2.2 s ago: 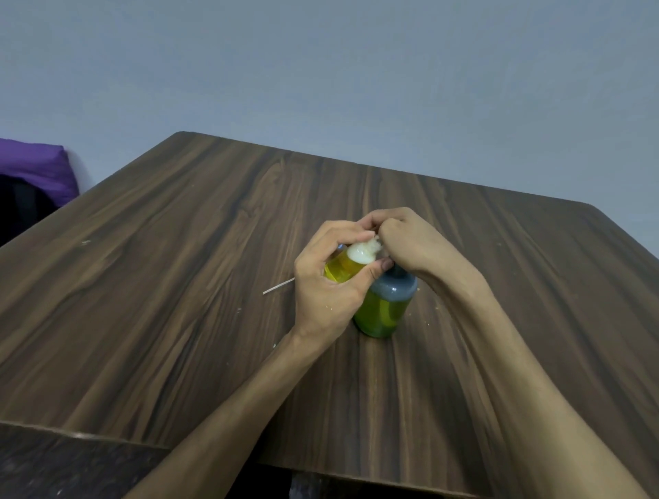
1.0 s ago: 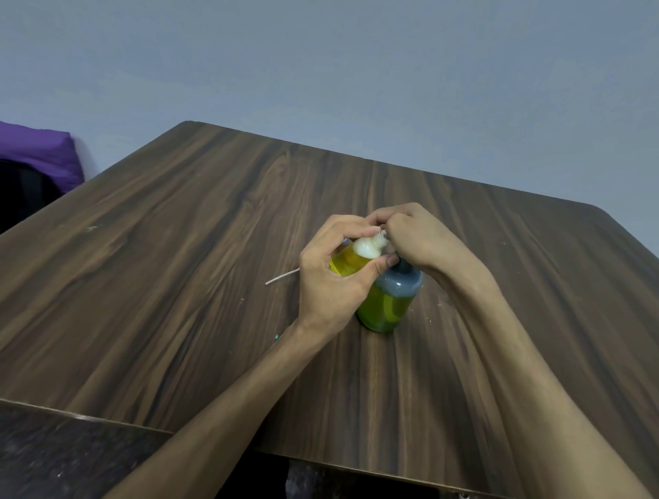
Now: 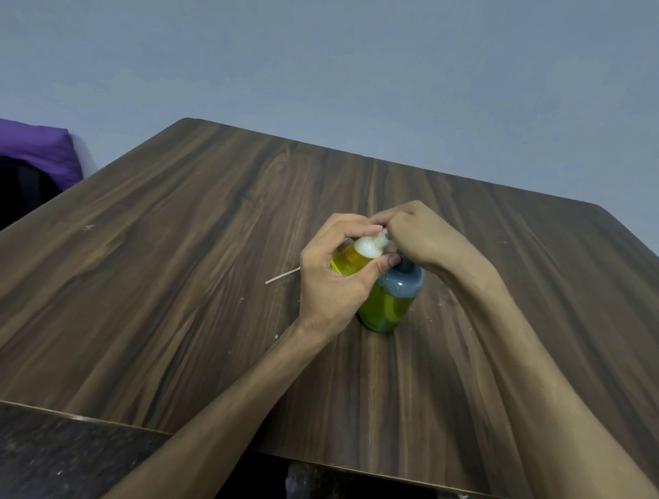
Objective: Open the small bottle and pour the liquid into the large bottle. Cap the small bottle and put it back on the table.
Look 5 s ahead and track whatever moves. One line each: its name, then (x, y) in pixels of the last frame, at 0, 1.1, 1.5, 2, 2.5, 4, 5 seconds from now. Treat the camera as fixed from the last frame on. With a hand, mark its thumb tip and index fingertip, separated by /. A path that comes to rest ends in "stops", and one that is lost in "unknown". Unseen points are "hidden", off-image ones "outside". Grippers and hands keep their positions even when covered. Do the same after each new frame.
small clear bottle of yellow liquid: (355, 256) (356, 256) (361, 251) (362, 247) (308, 229) (265, 253) (306, 283)
white spray cap with dip tube: (290, 273) (290, 273) (290, 273) (290, 273) (290, 273) hidden (335, 263)
left hand: (390, 251)/(368, 231) (390, 256)/(372, 232) (394, 250)/(376, 225) (392, 245)/(377, 222) (328, 225)/(319, 202) (282, 244)/(281, 230) (345, 268)/(327, 271)
right hand: (386, 223)/(360, 232) (387, 231)/(367, 235) (389, 205)/(360, 208) (450, 170)/(429, 189) (407, 237)/(400, 255) (299, 234)/(285, 214) (343, 257)/(341, 254)

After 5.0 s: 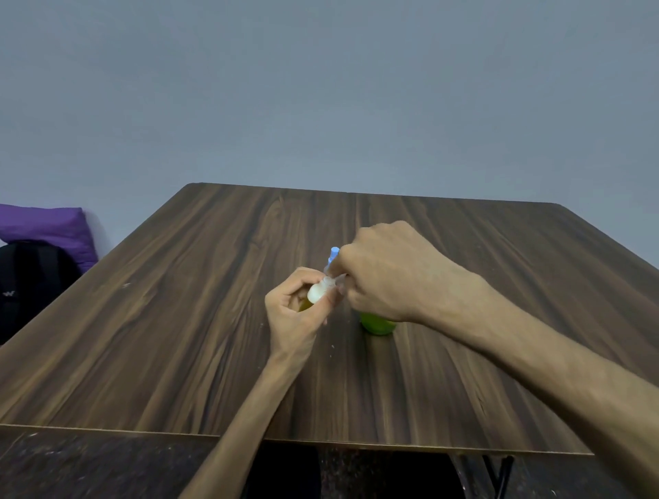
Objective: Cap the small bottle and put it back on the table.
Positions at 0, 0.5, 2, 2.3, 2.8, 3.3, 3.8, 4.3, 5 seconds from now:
small clear bottle of yellow liquid: (314, 297) (334, 306) (331, 302) (332, 303) (329, 303) (331, 304) (333, 306) stops
white spray cap with dip tube: (334, 279) (349, 271) (344, 277) (346, 279) (341, 275) (344, 277) (347, 281) stops
left hand: (341, 280)/(329, 287) (361, 295)/(348, 300) (357, 290)/(348, 289) (361, 294)/(350, 292) (361, 294)/(347, 296) (360, 294)/(347, 296) (364, 298)/(351, 298) (362, 295)/(351, 296) (370, 302)/(355, 296)
right hand: (338, 271)/(337, 270) (352, 289)/(333, 275) (358, 278)/(333, 270) (359, 282)/(334, 275) (338, 285)/(324, 253) (346, 284)/(331, 260) (341, 287)/(347, 286) (359, 288)/(342, 285) (356, 295)/(339, 288)

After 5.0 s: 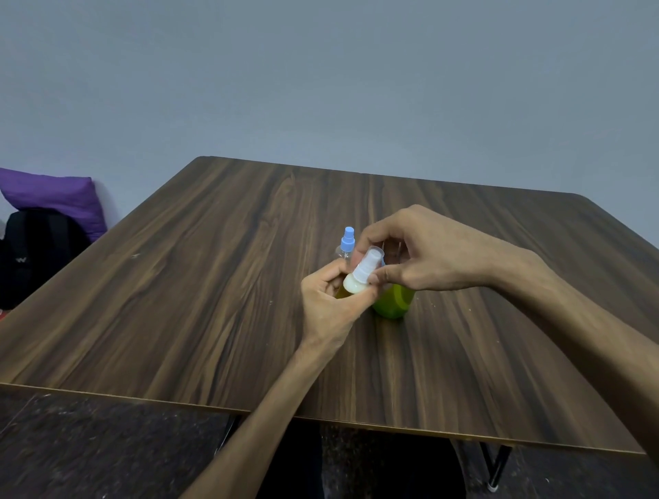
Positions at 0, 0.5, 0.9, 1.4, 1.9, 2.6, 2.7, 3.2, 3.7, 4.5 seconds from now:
left hand: (385, 285)/(369, 278) (381, 284)/(368, 275) (387, 280)/(370, 264) (383, 284)/(370, 270) (378, 286)/(368, 283) (381, 286)/(370, 281) (379, 287)/(367, 285) (380, 283)/(365, 290) (377, 285)/(360, 288) (371, 280)/(357, 287)
right hand: (372, 276)/(354, 268) (352, 261)/(351, 244) (382, 278)/(349, 267) (343, 258)/(354, 257) (351, 269)/(346, 258) (344, 255)/(345, 249) (354, 272)/(345, 249) (351, 271)/(364, 265) (345, 269)/(363, 274) (342, 270)/(355, 280)

